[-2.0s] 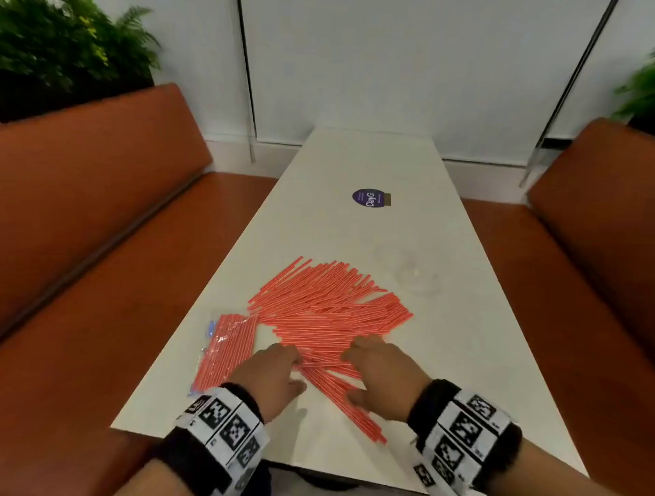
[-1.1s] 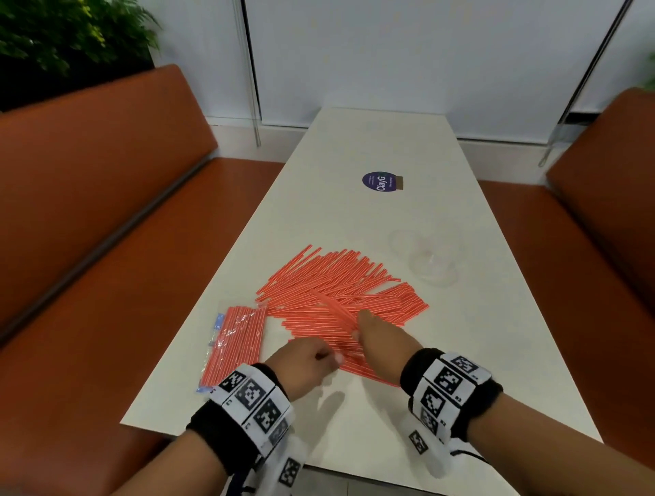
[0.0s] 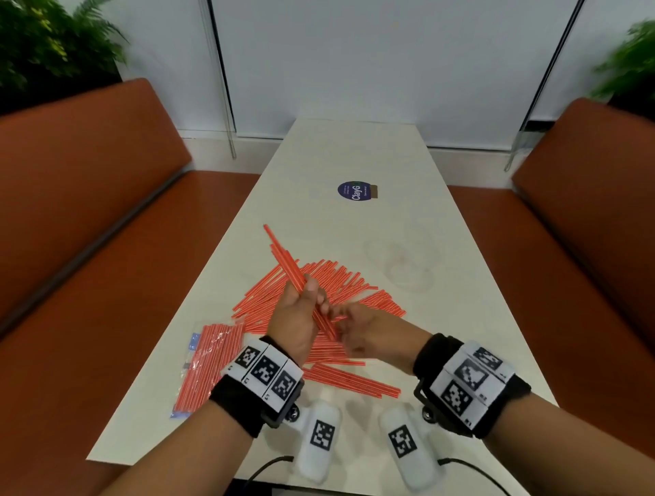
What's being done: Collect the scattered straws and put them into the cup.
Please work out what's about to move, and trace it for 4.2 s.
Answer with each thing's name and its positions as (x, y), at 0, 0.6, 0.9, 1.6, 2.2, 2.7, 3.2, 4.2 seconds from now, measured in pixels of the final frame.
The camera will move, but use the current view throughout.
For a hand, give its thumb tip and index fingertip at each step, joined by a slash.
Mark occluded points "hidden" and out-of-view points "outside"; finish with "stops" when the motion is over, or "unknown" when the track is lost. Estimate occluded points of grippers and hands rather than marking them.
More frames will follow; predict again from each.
bunch of red straws: (305, 288) (328, 327) (331, 328) (382, 247) (419, 226) (407, 248) stops
bunch of red straws: hidden hidden hidden hidden hidden hidden (325, 375) (316, 348)
left hand: (312, 278)/(319, 287) (340, 302)/(342, 316) (348, 302)/(348, 317) (394, 246)/(388, 244) (392, 249)/(388, 247) (383, 251)/(376, 238) (309, 343)/(309, 338) (297, 353)/(302, 363)
right hand: (337, 347)/(316, 324) (323, 281)/(310, 245) (331, 278)/(324, 247) (375, 279)/(362, 271) (405, 230)/(411, 233) (428, 229)/(431, 213) (344, 385)/(349, 374) (337, 340)/(334, 331)

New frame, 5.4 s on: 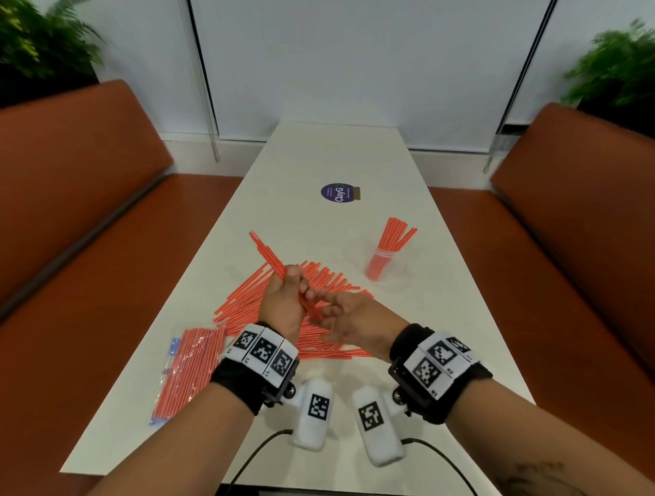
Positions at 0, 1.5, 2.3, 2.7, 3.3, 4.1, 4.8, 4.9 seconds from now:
bunch of red straws: (289, 278) (377, 248) (356, 272) (348, 311) (407, 211) hidden hidden hidden
thin bunch of red straws: hidden (293, 306) (294, 231) (355, 245) (350, 215) (391, 222) hidden hidden
left hand: (292, 265)/(302, 275) (307, 288)/(304, 310) (305, 228)/(315, 214) (359, 245)/(373, 238) (357, 212)/(362, 227) (397, 219)/(391, 226) (387, 250)/(355, 217) (365, 257)/(343, 222)
right hand: (324, 334)/(303, 307) (358, 233)/(364, 273) (331, 277)/(342, 326) (327, 290)/(336, 308) (390, 198)/(395, 210) (410, 244)/(419, 241) (407, 243)/(407, 229) (395, 258)/(392, 254)

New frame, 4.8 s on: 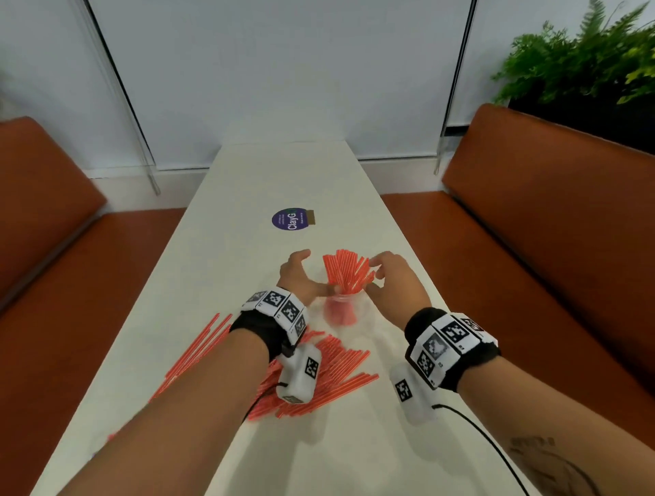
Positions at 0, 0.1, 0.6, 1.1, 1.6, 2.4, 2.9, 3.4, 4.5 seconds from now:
bunch of red straws: hidden hidden (271, 382) (261, 374) (263, 318) (258, 335) (256, 347) (225, 356) (233, 352)
small bunch of red straws: hidden hidden hidden hidden hidden hidden hidden (290, 365) (298, 318)
left hand: (346, 290)/(307, 254) (323, 302)/(294, 262) (263, 397)/(259, 367) (249, 393)/(247, 377) (265, 330)/(271, 352) (262, 306)/(265, 325) (256, 302)/(272, 317) (226, 303)/(228, 329) (235, 301)/(243, 327)
right hand: (367, 280)/(365, 263) (355, 302)/(352, 297) (290, 393)/(278, 358) (291, 368)/(283, 357) (288, 343)/(283, 341) (284, 274)/(280, 263) (248, 290)/(247, 285) (293, 376)/(293, 361) (279, 332)/(299, 336)

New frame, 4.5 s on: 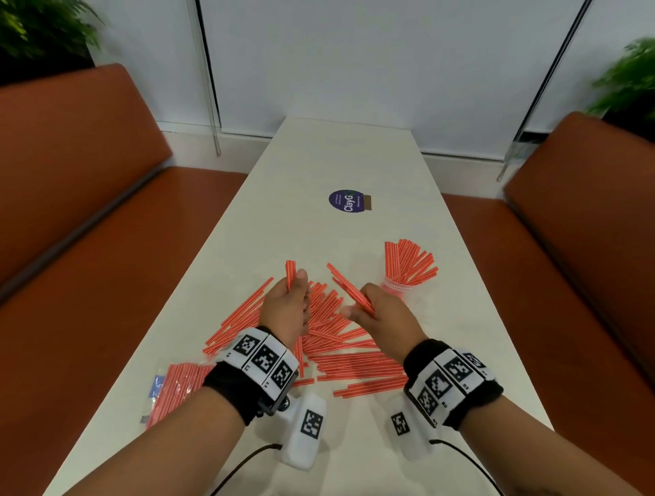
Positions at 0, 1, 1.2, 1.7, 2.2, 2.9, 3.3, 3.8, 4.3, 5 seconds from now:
bunch of red straws: (295, 315) (369, 253) (377, 255) (379, 235) (397, 252) hidden hidden hidden hidden hidden
small bunch of red straws: (358, 297) (413, 258) hidden hidden hidden hidden hidden hidden hidden hidden
left hand: (303, 267)/(307, 293) (384, 258)/(373, 255) (386, 262)/(379, 255) (388, 215)/(394, 228) (411, 256)/(395, 233) (400, 239)/(395, 223) (416, 296)/(396, 218) (411, 263)/(405, 237) (397, 263)/(394, 238) (380, 238)/(376, 234)
right hand: (339, 306)/(356, 314) (404, 228)/(410, 229) (430, 218)/(428, 208) (448, 220)/(442, 207) (439, 256)/(435, 245) (425, 231)/(438, 207) (404, 243)/(394, 239) (415, 257)/(413, 239) (398, 283)/(427, 241) (403, 258)/(401, 229)

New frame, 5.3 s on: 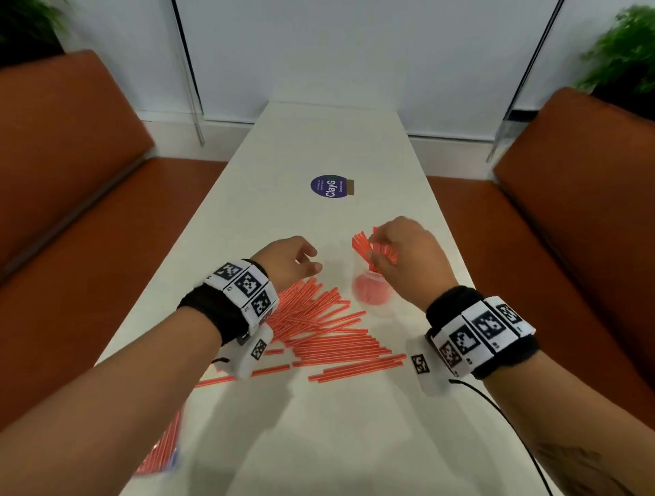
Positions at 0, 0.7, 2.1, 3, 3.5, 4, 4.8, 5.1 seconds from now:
bunch of red straws: (353, 366) (312, 365) (241, 363) (284, 320) (300, 311) (315, 322) (344, 322) (335, 328)
left hand: (320, 262)/(314, 252) (283, 368)/(286, 341) (241, 324)/(250, 332) (303, 288)/(307, 309) (299, 279)/(306, 287) (336, 295)/(330, 321) (346, 278)/(353, 291) (325, 258)/(332, 262)
right hand: (369, 249)/(369, 236) (339, 362)/(340, 353) (284, 310)/(280, 316) (302, 315)/(305, 325) (356, 326)/(352, 343) (331, 268)/(340, 232) (338, 338)/(331, 335) (321, 336)/(337, 351)

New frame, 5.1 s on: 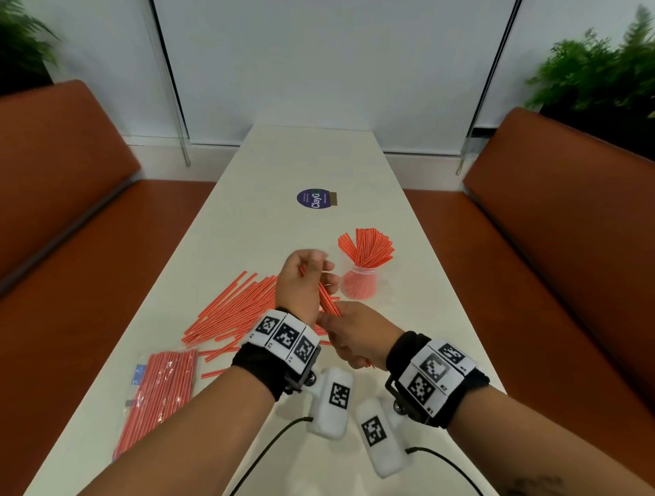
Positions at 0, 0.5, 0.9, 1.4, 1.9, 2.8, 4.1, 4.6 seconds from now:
bunch of red straws: (329, 304) (317, 303) (317, 311) (382, 244) (371, 242) hidden hidden hidden
few red straws: hidden hidden hidden hidden hidden hidden (308, 337) (321, 305)
left hand: (316, 250)/(322, 253) (272, 265)/(284, 268) (277, 257)/(289, 254) (338, 242)/(322, 229) (353, 255)/(342, 242) (344, 234)/(320, 218) (283, 340)/(279, 313) (276, 322)/(280, 312)
right hand: (316, 317)/(331, 328) (323, 300)/(323, 293) (314, 306)/(306, 317) (395, 239)/(400, 246) (372, 240)/(375, 232) (366, 224)/(380, 213) (326, 336)/(323, 327) (338, 323)/(331, 306)

